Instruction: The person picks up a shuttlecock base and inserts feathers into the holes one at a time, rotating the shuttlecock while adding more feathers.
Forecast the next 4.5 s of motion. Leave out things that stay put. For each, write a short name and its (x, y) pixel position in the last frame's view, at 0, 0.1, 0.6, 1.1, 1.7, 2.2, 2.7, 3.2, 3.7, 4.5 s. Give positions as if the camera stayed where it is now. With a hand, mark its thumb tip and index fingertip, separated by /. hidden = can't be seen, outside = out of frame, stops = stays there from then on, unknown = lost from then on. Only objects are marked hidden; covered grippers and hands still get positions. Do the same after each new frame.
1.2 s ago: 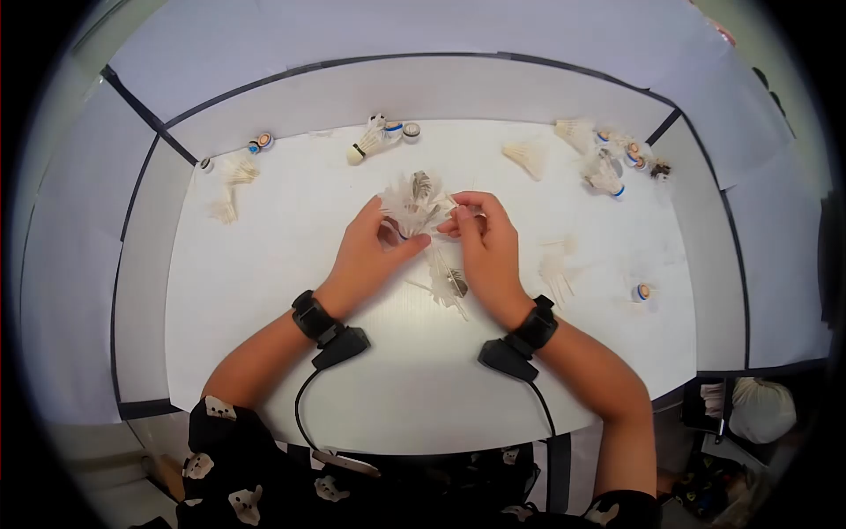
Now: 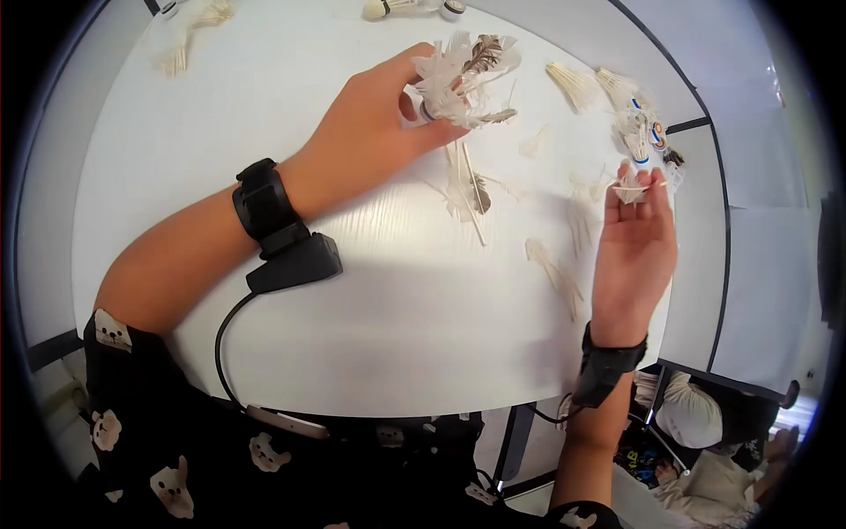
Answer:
shuttlecock with white and brown feathers and blue band: (456, 83) (456, 83) (469, 91) (474, 112) (459, 130) (409, 68) (426, 71) (458, 197) (453, 211) (451, 214)
small white feather: (634, 189) (612, 201) (554, 117) (549, 133) (543, 172) (541, 183) (531, 190) (576, 254) (523, 292) (480, 259)
left hand: (460, 130)/(449, 91) (460, 128)/(450, 85) (450, 136)/(447, 105) (452, 148)/(448, 98) (442, 154)/(450, 107) (427, 91)/(417, 93) (438, 108)/(437, 99) (454, 226)/(479, 185) (443, 226)/(470, 194) (435, 225)/(469, 196)
right hand: (664, 188)/(647, 170) (644, 199)/(631, 182) (560, 109)/(557, 101) (565, 135)/(557, 128) (554, 180)/(535, 157) (540, 192)/(534, 159) (529, 189)/(528, 149) (533, 243)/(558, 230) (522, 297)/(537, 302) (491, 284)/(520, 276)

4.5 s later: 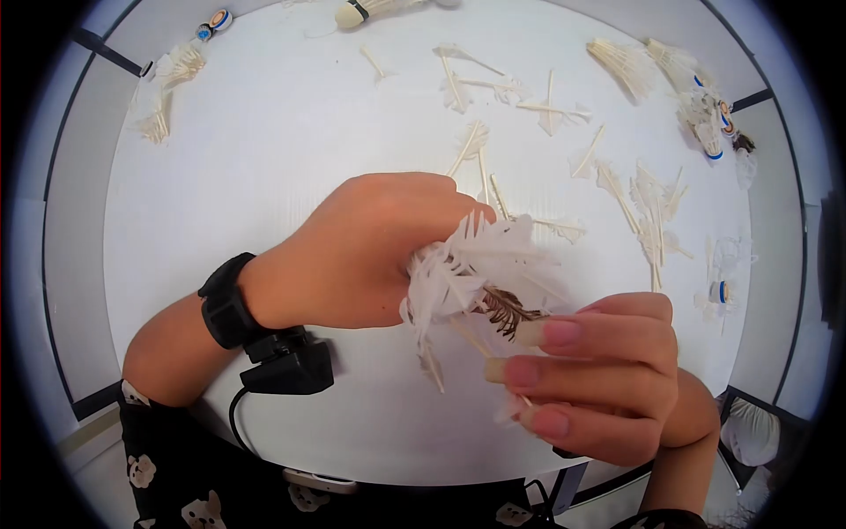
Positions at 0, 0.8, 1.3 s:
right hand: (514, 389)/(539, 412) (498, 376)/(481, 386) (500, 366)/(494, 373)

